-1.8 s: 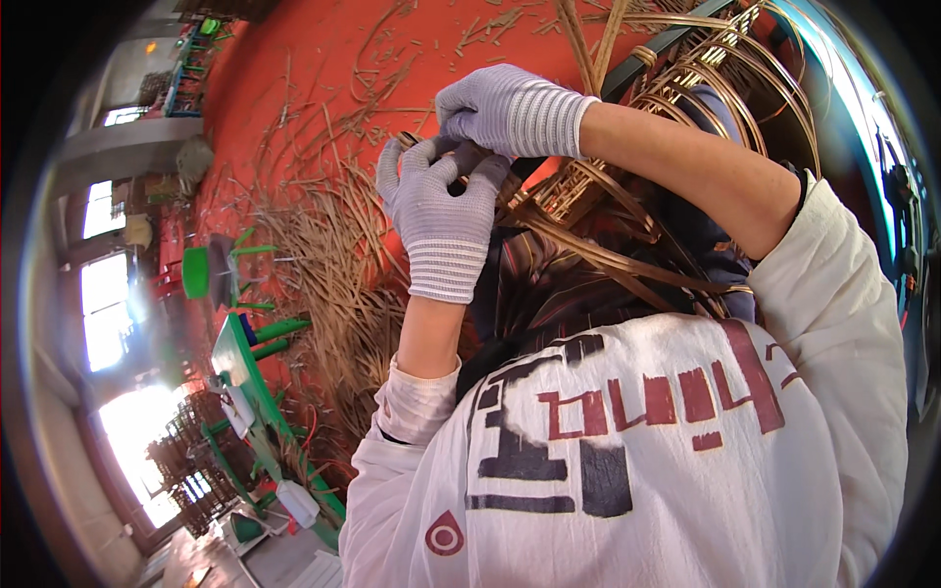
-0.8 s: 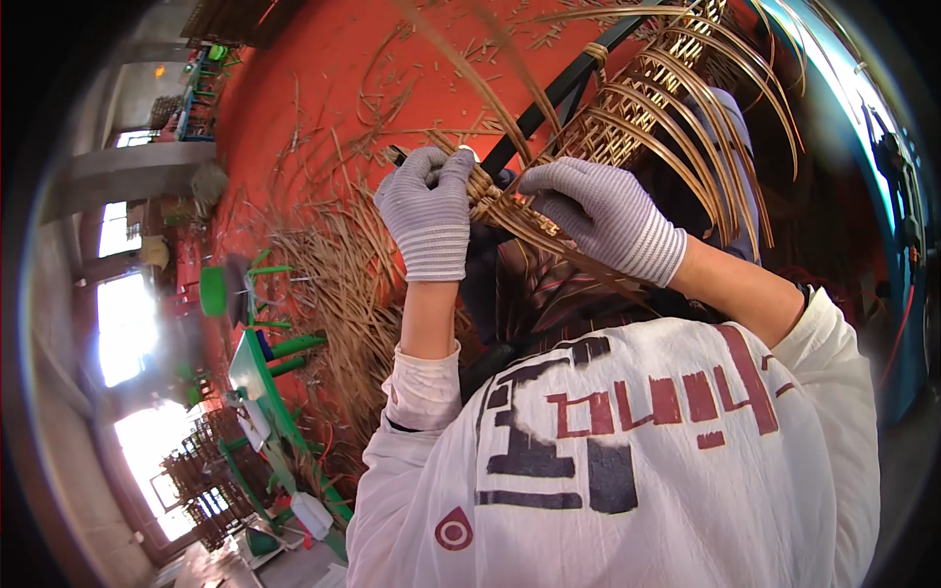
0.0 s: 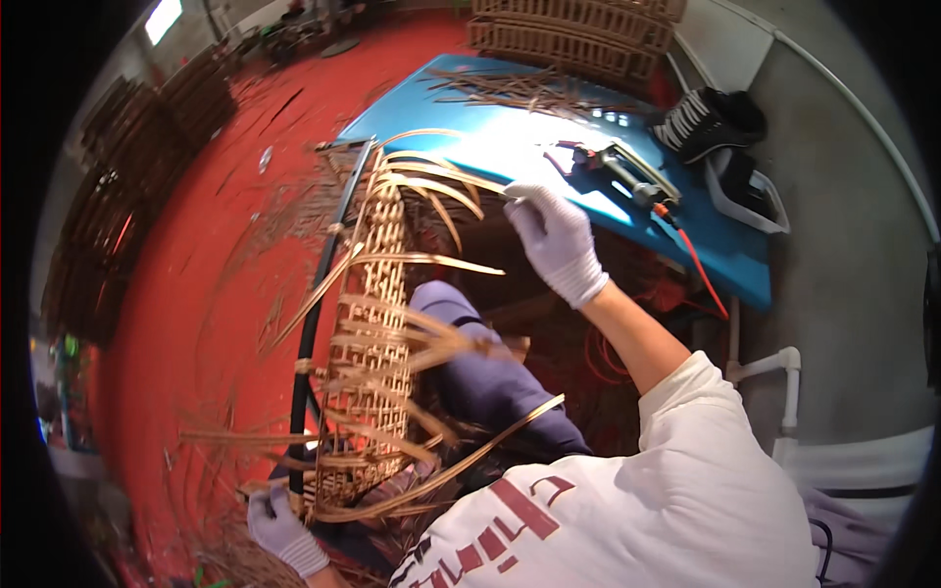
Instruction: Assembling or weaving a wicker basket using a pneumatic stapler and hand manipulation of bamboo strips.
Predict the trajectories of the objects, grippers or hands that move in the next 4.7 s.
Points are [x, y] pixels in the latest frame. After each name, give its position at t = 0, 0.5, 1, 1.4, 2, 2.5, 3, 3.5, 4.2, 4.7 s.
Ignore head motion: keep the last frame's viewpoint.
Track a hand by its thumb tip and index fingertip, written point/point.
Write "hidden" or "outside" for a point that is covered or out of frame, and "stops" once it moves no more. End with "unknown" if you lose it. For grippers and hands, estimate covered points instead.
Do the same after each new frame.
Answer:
woven wicker basket with metal frame: [368, 331] [362, 357] [350, 382] [350, 389] [353, 438] [352, 443] [350, 447] [353, 435] [378, 332] [373, 334]
gray pneumatic stapler: [625, 176] [602, 164] [605, 118] [468, 228] [289, 452] [288, 457] [282, 466] [295, 432] [638, 195] hidden
left hand: [272, 487]/[275, 498] [285, 482]/[282, 485] [287, 462]/[286, 470] [290, 453]/[285, 465] [299, 447]/[296, 454] [293, 447]/[295, 461] [289, 450]/[293, 462] [292, 450]/[292, 459] [273, 472]/[279, 483] [277, 504]/[277, 507]
right hand: [518, 209]/[517, 195] [623, 179]/[630, 163] [637, 129]/[635, 131] [512, 300]/[503, 286] [338, 477]/[344, 454] [333, 472]/[343, 450] [320, 484]/[347, 462] [336, 439]/[345, 421] [644, 221]/[656, 200] [551, 171]/[557, 154]

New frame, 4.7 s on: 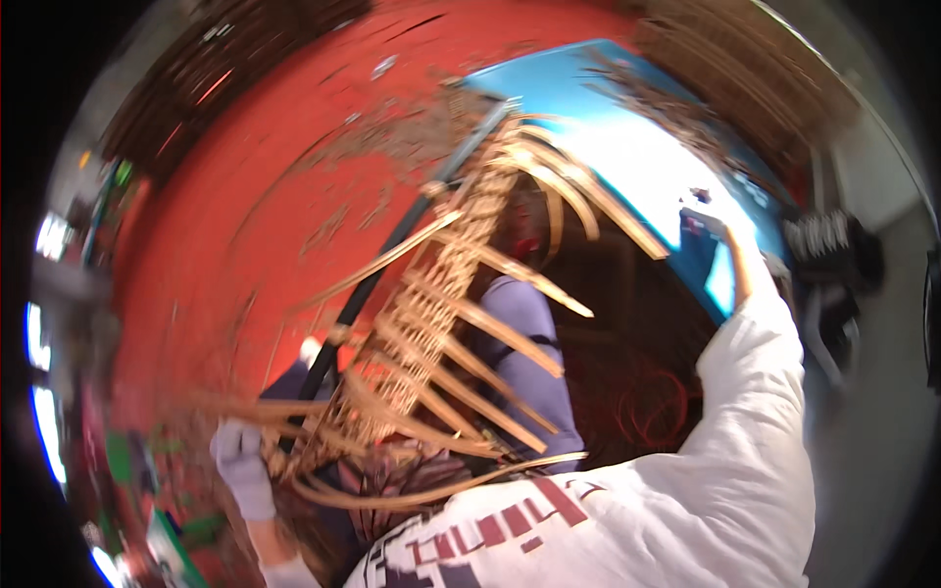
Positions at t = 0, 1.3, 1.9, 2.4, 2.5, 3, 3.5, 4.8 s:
woven wicker basket with metal frame: [426, 301] [359, 390] [358, 400] [358, 384] [358, 384] [366, 378] [368, 353] [375, 359]
purple-handled cutters: [697, 203] [317, 417] [317, 407] [419, 264] [577, 176] hidden hidden hidden
long brown bamboo strip: hidden hidden hidden hidden hidden [401, 481] [371, 491] [318, 440]
left hand: [254, 428]/[253, 430] [279, 425]/[271, 418] [276, 416]/[275, 408] [218, 420]/[207, 415] [235, 434]/[220, 424] [282, 458]/[276, 437] [288, 457]/[275, 437] [256, 407]/[266, 398]
right hand: [686, 210]/[698, 194] [356, 411]/[322, 389] [345, 404]/[316, 380] [417, 268]/[385, 217] [572, 194]/[577, 150] [573, 242]/[563, 220] [318, 468]/[297, 464] [348, 455]/[342, 442]

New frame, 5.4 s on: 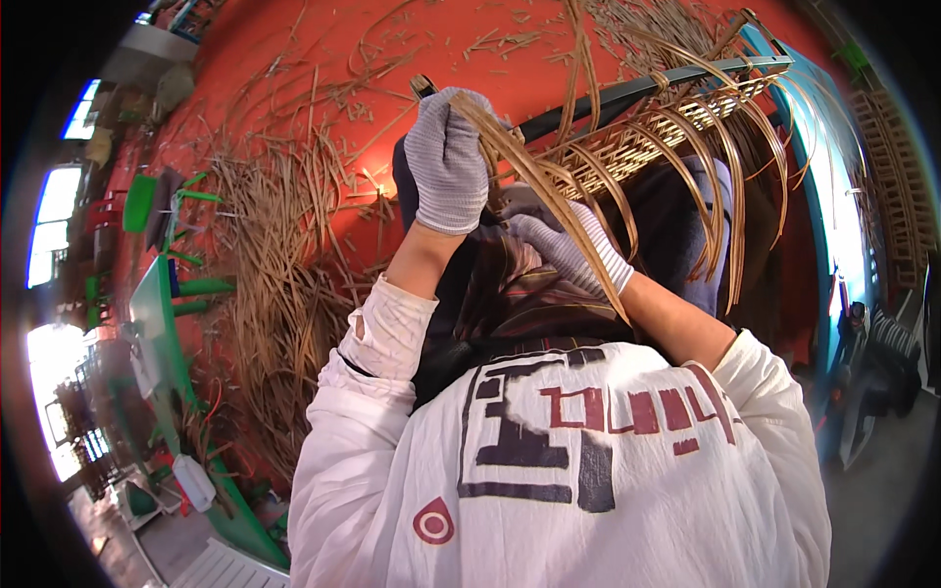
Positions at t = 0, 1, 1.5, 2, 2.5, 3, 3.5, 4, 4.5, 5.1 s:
woven wicker basket with metal frame: [625, 147] [604, 138] [605, 138] [614, 143] [616, 149] [613, 156] [605, 151] [621, 138] [622, 137] [583, 156]
long brown bamboo strip: [529, 176] [467, 155] [441, 157] [425, 155] [353, 160] [340, 155] [290, 272] [321, 240] hidden hidden
long brown bamboo strip: hidden hidden hidden hidden hidden hidden [660, 205] [617, 277] [668, 221] [639, 71]
left hand: [468, 108]/[478, 103] [415, 80]/[450, 89] [427, 73]/[459, 95] [398, 88]/[441, 109] [396, 87]/[439, 110] [377, 111]/[418, 139] [329, 115]/[345, 110] [263, 198]/[223, 215] [485, 141]/[482, 112] [503, 152]/[495, 119]
right hand: [517, 228]/[508, 215] [497, 223]/[500, 185] [493, 222]/[494, 194] [489, 220]/[488, 190] [482, 216]/[488, 186] [483, 213]/[486, 182] [576, 169]/[581, 137] [558, 211]/[532, 178] [539, 165]/[529, 143] [525, 103]/[510, 93]

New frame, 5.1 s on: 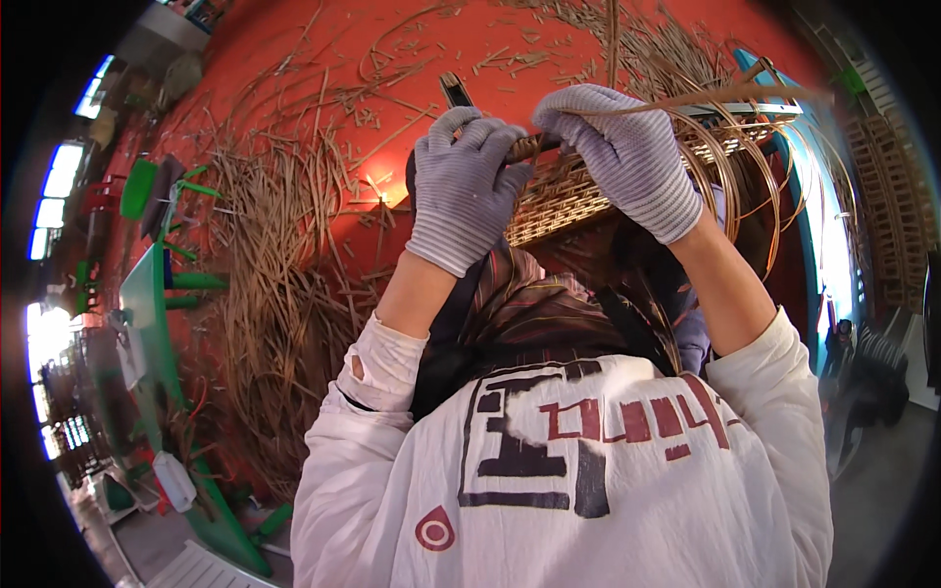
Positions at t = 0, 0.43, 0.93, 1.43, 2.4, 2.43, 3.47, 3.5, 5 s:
woven wicker basket with metal frame: [595, 176] [593, 181] [632, 147] [593, 171] [611, 169] [610, 169] [605, 177] [605, 179] [656, 170]
long brown bamboo strip: [662, 103] [705, 171] [680, 255] [559, 80] [528, 54] [529, 55] hidden hidden hidden
left hand: [524, 167]/[520, 136] [545, 185]/[523, 151] [540, 194]/[520, 164] [545, 181]/[522, 164] [543, 179]/[523, 159] [540, 178]/[522, 157] [527, 164]/[524, 143] [529, 167]/[524, 145] [520, 156]/[513, 139]
right hand: [556, 123]/[543, 112] [564, 153]/[555, 142] [578, 208]/[568, 179] [545, 86]/[538, 78] [508, 49]/[508, 51] [507, 47]/[509, 51] [516, 155]/[520, 143] [517, 156]/[518, 144] [527, 167]/[518, 181]

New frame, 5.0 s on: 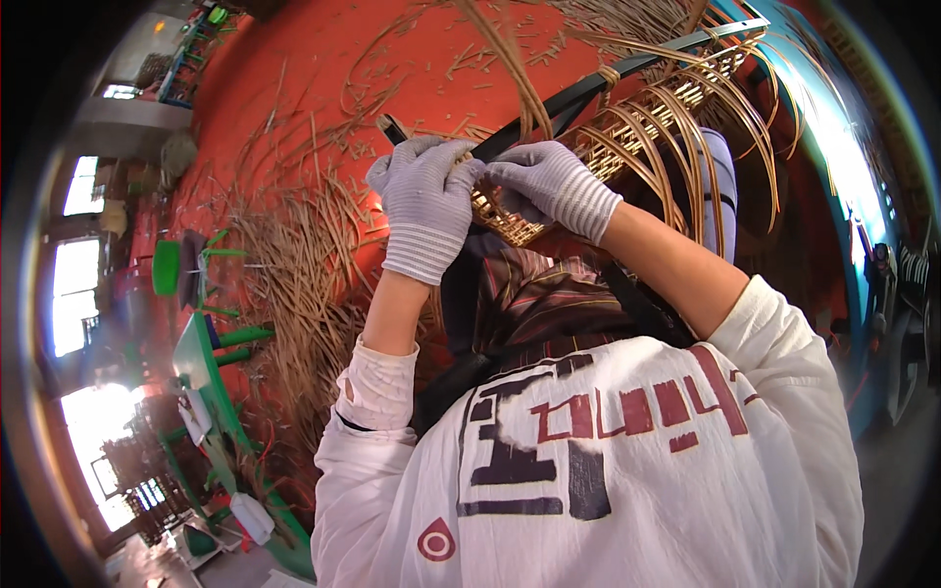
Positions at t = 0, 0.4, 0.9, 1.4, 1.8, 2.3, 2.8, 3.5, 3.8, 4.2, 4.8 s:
woven wicker basket with metal frame: [617, 135] [606, 142] [556, 173] [578, 155] [573, 155] [580, 161] [586, 162] [609, 142] [602, 143] [588, 146] [608, 142]
long brown bamboo strip: hidden [498, 195] [481, 105] [461, 96] [441, 82] [450, 78] [431, 89] [532, 207] [532, 193] [549, 154] [544, 181]
left hand: [475, 164]/[465, 150] [482, 167]/[471, 151] [509, 170]/[484, 159] [504, 170]/[484, 157] [487, 178]/[471, 155] [477, 174]/[470, 159] [489, 167]/[478, 149] [493, 173]/[482, 161] [492, 166]/[480, 153] [496, 176]/[483, 150] [489, 170]/[481, 146]
right hand: [487, 172]/[487, 186] [497, 204]/[509, 223] [501, 73]/[498, 114] [469, 115]/[474, 104] [463, 123]/[472, 114] [443, 107]/[456, 109] [453, 124]/[467, 123] [493, 177]/[492, 188] [528, 184]/[533, 204] [561, 149]/[570, 179] [553, 183]/[564, 215]

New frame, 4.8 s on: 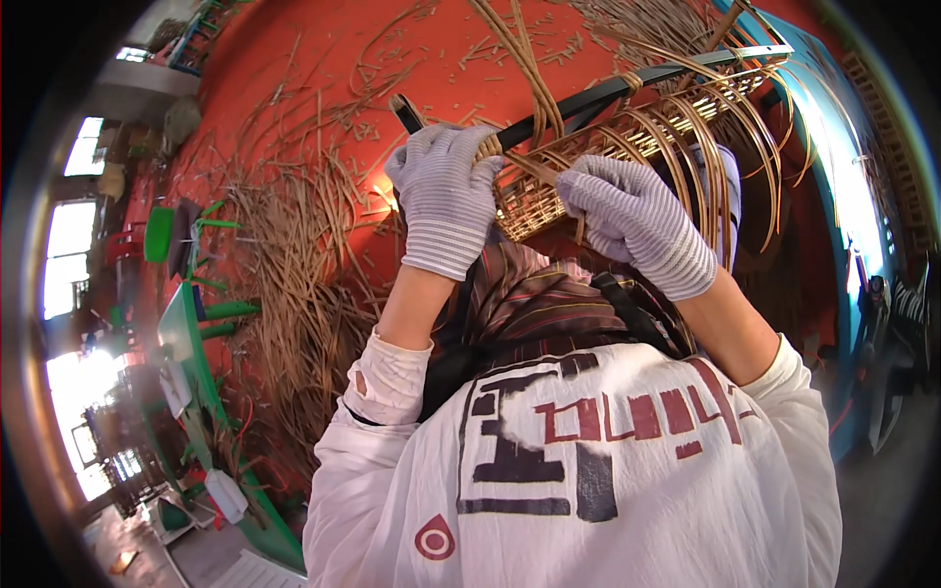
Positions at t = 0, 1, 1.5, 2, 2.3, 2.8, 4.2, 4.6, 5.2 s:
woven wicker basket with metal frame: [617, 144] [554, 128] [507, 123] [486, 139] [474, 148] [486, 143] [481, 141] [505, 110] [500, 100]
left hand: [495, 161]/[489, 136] [449, 69]/[426, 66] [334, 70]/[334, 55] [276, 73]/[273, 64] [261, 71]/[254, 67] [284, 62]/[273, 62] [289, 60]/[277, 59] [370, 60]/[365, 49] [325, 63]/[307, 61]
right hand: [561, 179]/[568, 212] [622, 184]/[623, 192] [610, 229]/[611, 233] [598, 247]/[600, 246] [593, 263]/[597, 260] [593, 254]/[596, 254] [630, 225]/[633, 225] [647, 206]/[645, 209] [604, 257]/[608, 260]

